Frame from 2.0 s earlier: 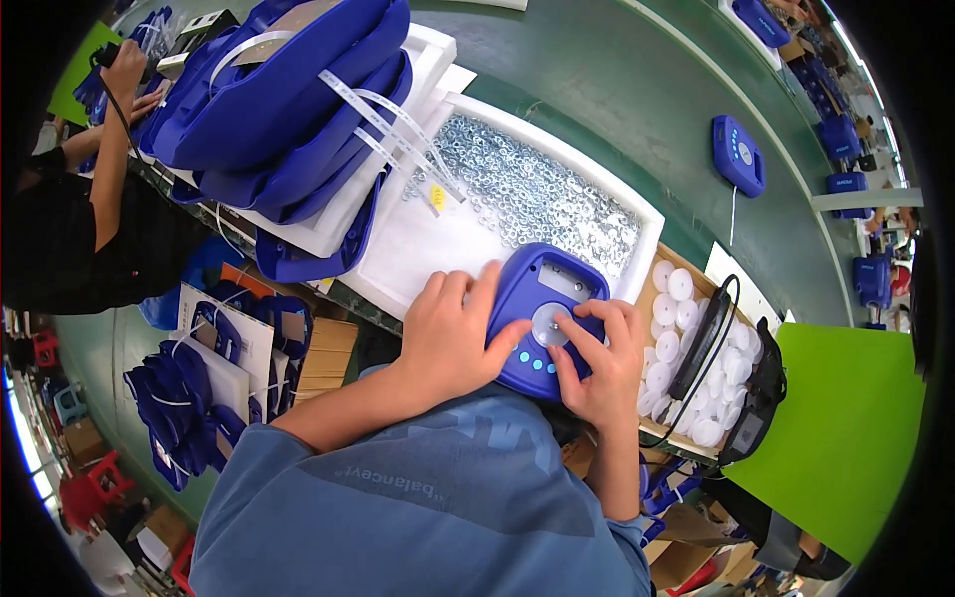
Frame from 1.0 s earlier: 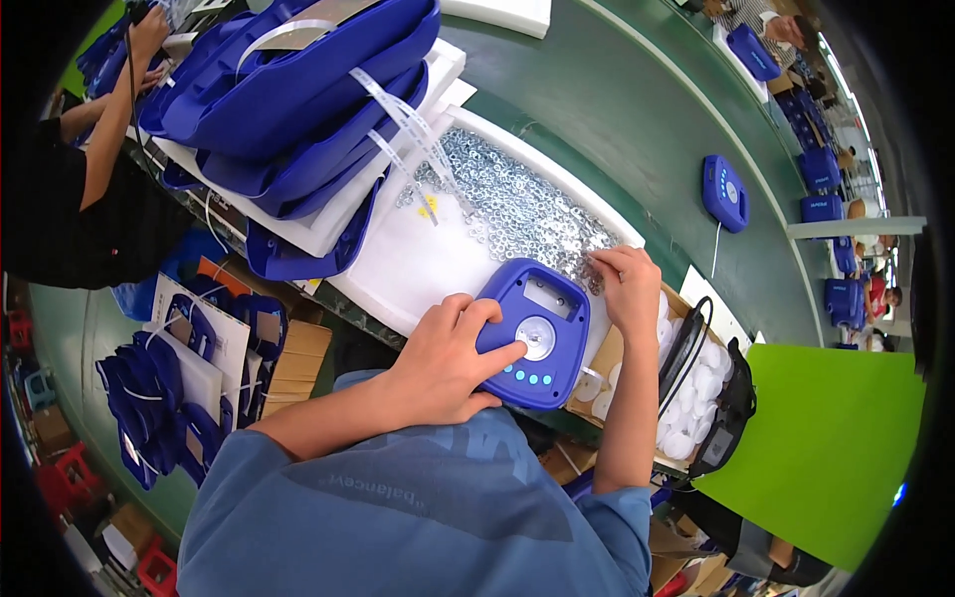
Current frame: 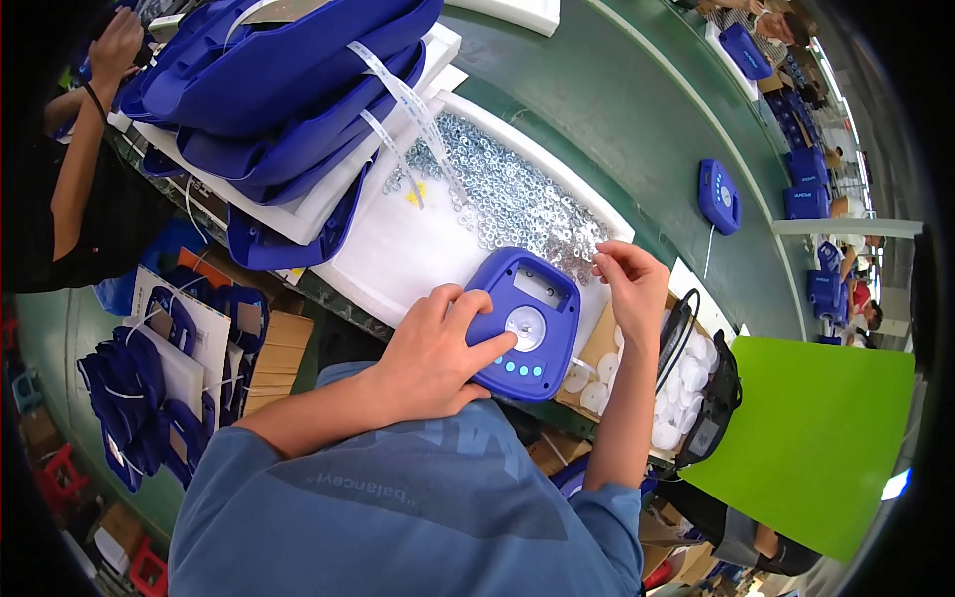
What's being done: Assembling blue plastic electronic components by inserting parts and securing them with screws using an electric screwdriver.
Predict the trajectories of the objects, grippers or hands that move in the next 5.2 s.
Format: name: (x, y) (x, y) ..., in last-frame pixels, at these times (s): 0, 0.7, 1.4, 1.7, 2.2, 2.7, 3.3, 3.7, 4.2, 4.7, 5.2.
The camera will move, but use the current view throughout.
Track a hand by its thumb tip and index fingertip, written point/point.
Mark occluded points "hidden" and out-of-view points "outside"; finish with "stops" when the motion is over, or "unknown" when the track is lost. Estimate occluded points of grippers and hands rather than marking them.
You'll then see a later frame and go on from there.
black electric screwdriver: (670, 343) (670, 343) (670, 343) (670, 343) (670, 343) (670, 343) (659, 352) (714, 390) (671, 373) (633, 345) (634, 345)
small metal washer: (595, 254) (527, 331) (529, 329) (530, 327) (530, 328) hidden hidden hidden hidden hidden hidden
small metal nut: hidden hidden hidden (500, 152) (543, 309) (530, 329) (516, 328) (521, 326) (525, 328) hidden hidden
right hand: (599, 253)/(597, 244) (538, 333)/(544, 329) (529, 189)/(525, 178) (500, 157)/(496, 151) (546, 310)/(546, 300) (541, 331)/(540, 320) (651, 347)/(671, 359) (732, 376)/(722, 357) (629, 335)/(697, 294) (580, 313)/(639, 284) (584, 312)/(634, 291)

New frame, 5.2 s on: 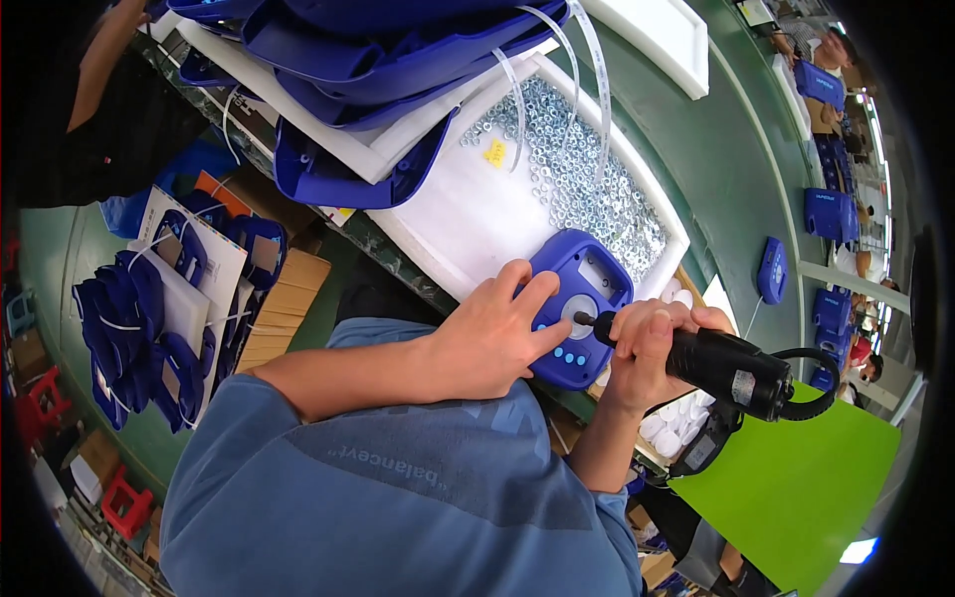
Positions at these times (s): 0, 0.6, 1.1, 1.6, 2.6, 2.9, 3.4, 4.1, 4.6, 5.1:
blue plastic casing with cyan buttons: (579, 309) (575, 309) (569, 305) (562, 304) (635, 333) (688, 386) (689, 430) (751, 441) (881, 407) (872, 235)
black electric screwdriver: (707, 361) (754, 378) (696, 362) (724, 386) stops
small metal nut: hidden (580, 317) (575, 310) (566, 309) (647, 317) hidden hidden hidden hidden hidden
left hand: (524, 370)/(566, 328) (517, 372)/(566, 331) (494, 357)/(543, 330) (481, 330)/(530, 322) (574, 334)/(619, 324) (638, 361)/(705, 374) (653, 401)/(699, 429) (718, 374)/(752, 407) (845, 243)/(821, 233) (845, 163)/(836, 151)
right hand: (654, 315)/(704, 307) (775, 358)/(776, 341) (686, 352)/(699, 361) (540, 380)/(578, 354) (620, 376)/(654, 363) (677, 379)/(716, 379) (698, 419)/(724, 431) (724, 393)/(778, 413) (815, 299)/(836, 302) (815, 272)/(849, 283)

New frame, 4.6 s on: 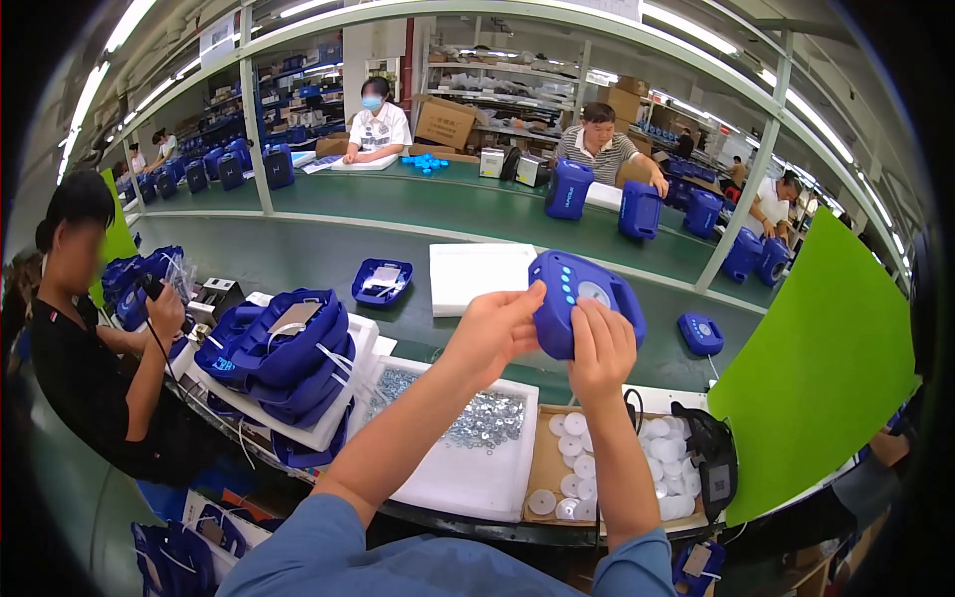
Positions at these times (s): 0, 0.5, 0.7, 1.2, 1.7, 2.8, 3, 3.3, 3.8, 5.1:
blue plastic casing with cyan buttons: (586, 303) (599, 230) (581, 229) (479, 270) (514, 290) stops
blue plastic casing with cyan buttons: (382, 282) (382, 282) (382, 282) (382, 282) (382, 282) (528, 413) (502, 468) (483, 479) (482, 472) (473, 473)
left hand: (535, 286)/(542, 298) (578, 217)/(574, 218) (548, 217)/(549, 217) (480, 277)/(471, 279) (422, 300)/(416, 299) (455, 395)/(467, 399) (432, 483)/(443, 486) (436, 512)/(440, 509) (506, 429)/(513, 427) (461, 483)/(455, 452)
right hand: (578, 325)/(580, 309) (592, 308)/(611, 278) (523, 436)/(539, 409) (521, 510)/(523, 492) (527, 506)/(529, 485) (592, 398)/(583, 383) (535, 425)/(529, 420) (514, 443)/(512, 435) (511, 537)/(507, 533) (505, 479)/(501, 468)

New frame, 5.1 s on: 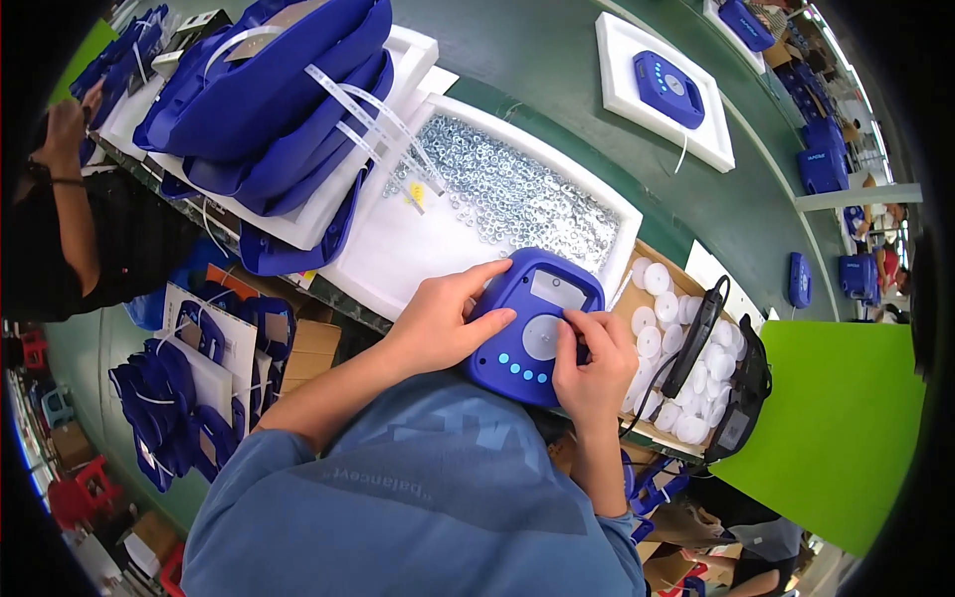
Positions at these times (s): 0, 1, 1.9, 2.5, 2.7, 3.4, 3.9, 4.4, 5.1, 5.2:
blue plastic casing with cyan buttons: (537, 327) (532, 314) (512, 323) (495, 324) (486, 325) (474, 321) (477, 322) (469, 325) (479, 324) (477, 323)
white plastic disc: (543, 337) (538, 332) (500, 320) (517, 327) stops
small metal washer: hidden hidden (562, 221) (523, 325) stops
left hand: (506, 317)/(507, 264) (477, 383)/(521, 344) (444, 378)/(484, 331) (465, 372)/(500, 336) (466, 373)/(498, 337) (467, 366)/(501, 335) (468, 371)/(502, 335) (467, 361)/(499, 335) (469, 370)/(502, 335) (469, 369)/(501, 335)
right hand: (563, 329)/(566, 315) (545, 364)/(550, 329) (562, 226)/(564, 223) (532, 326)/(533, 317) (532, 328)/(530, 318) (536, 339)/(526, 323) (536, 338)/(530, 319) (529, 339)/(520, 327) (537, 333)/(534, 323) (537, 331)/(534, 320)

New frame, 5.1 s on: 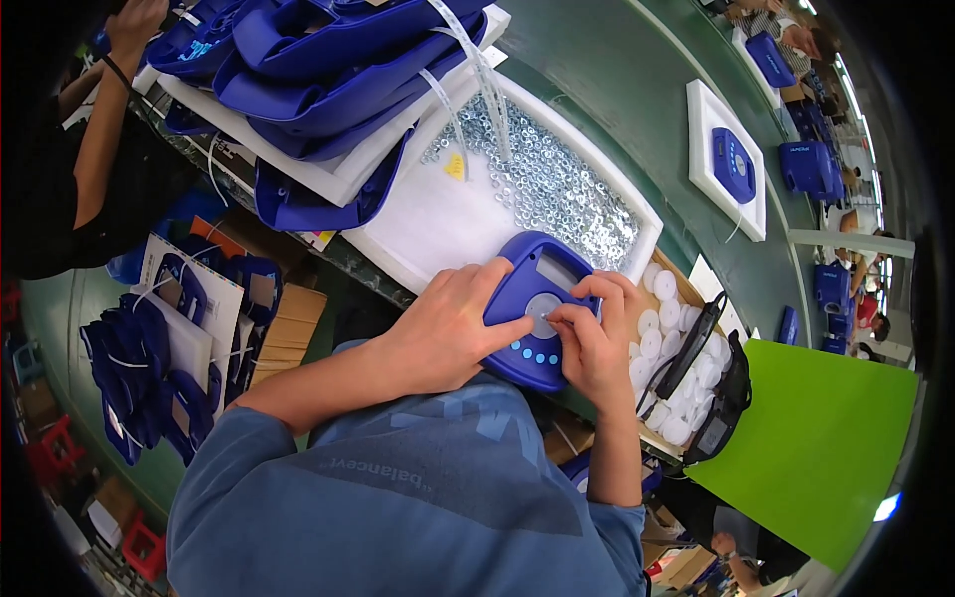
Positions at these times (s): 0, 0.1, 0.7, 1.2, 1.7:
right hand: (557, 323)/(560, 314) (557, 321)/(560, 311) (554, 177)/(548, 162) (560, 173)/(555, 162) (560, 166)/(558, 159)

